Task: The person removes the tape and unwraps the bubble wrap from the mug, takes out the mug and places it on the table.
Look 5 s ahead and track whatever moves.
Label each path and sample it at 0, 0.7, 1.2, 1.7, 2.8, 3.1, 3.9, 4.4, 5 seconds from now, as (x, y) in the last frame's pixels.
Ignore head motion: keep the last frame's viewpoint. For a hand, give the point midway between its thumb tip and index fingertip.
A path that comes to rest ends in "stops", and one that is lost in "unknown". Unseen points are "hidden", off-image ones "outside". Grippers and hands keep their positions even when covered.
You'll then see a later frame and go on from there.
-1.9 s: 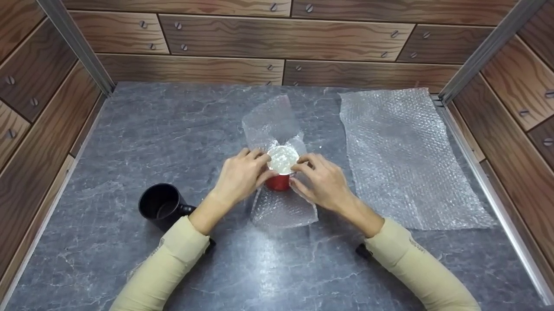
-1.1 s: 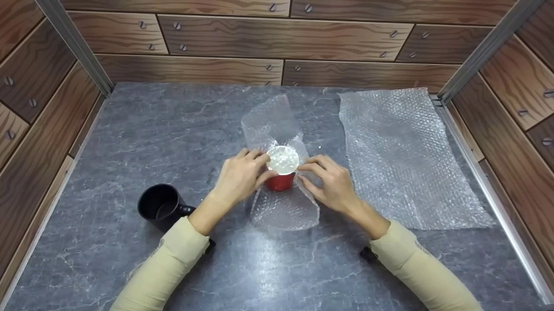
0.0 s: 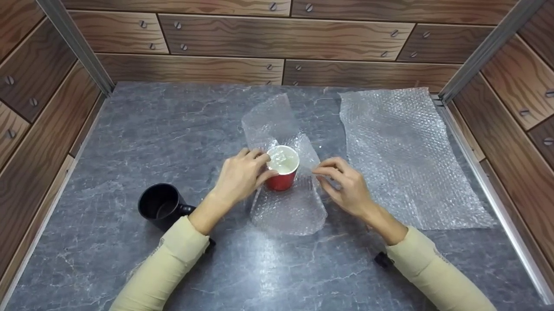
right hand: (322, 178) (335, 181) (348, 179) (352, 181) (357, 194) (358, 192) (345, 184) (333, 193) (333, 197)

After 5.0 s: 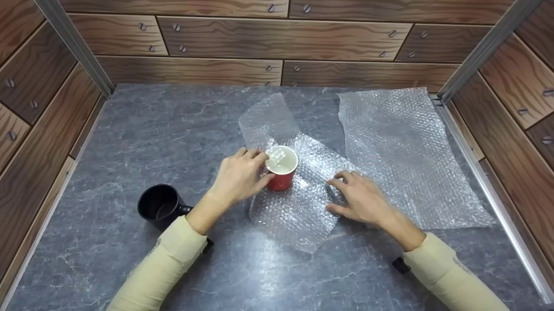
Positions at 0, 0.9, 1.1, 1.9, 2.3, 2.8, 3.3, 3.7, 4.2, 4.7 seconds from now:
left hand: (278, 171) (255, 156) (250, 152) (249, 172) (250, 178) (247, 182) (247, 182) (249, 176) (268, 168) (280, 170)

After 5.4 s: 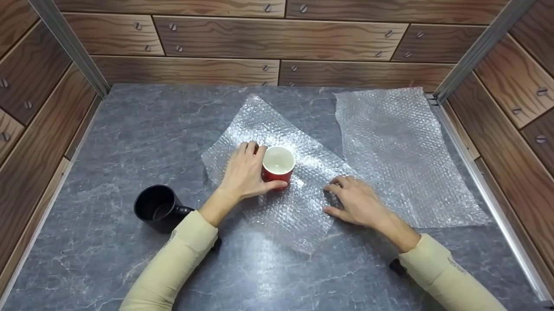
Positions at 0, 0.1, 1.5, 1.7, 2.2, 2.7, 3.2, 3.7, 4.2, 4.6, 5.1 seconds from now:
red mug with white interior: (278, 168) (278, 167) (278, 167) (278, 167) (262, 161) (245, 159) (232, 159) (227, 164) (225, 167) stops
clear bubble wrap sheet: (282, 172) (282, 172) (282, 172) (282, 172) (284, 169) (287, 164) (288, 159) (291, 154) (295, 151) stops
left hand: (284, 171) (284, 171) (286, 168) (285, 168) (268, 162) (251, 161) (240, 161) (235, 167) (232, 170) stops
right hand: (329, 201) (329, 200) (329, 201) (328, 201) (328, 202) (325, 200) (324, 196) (323, 193) (323, 191) (321, 191) (316, 192)

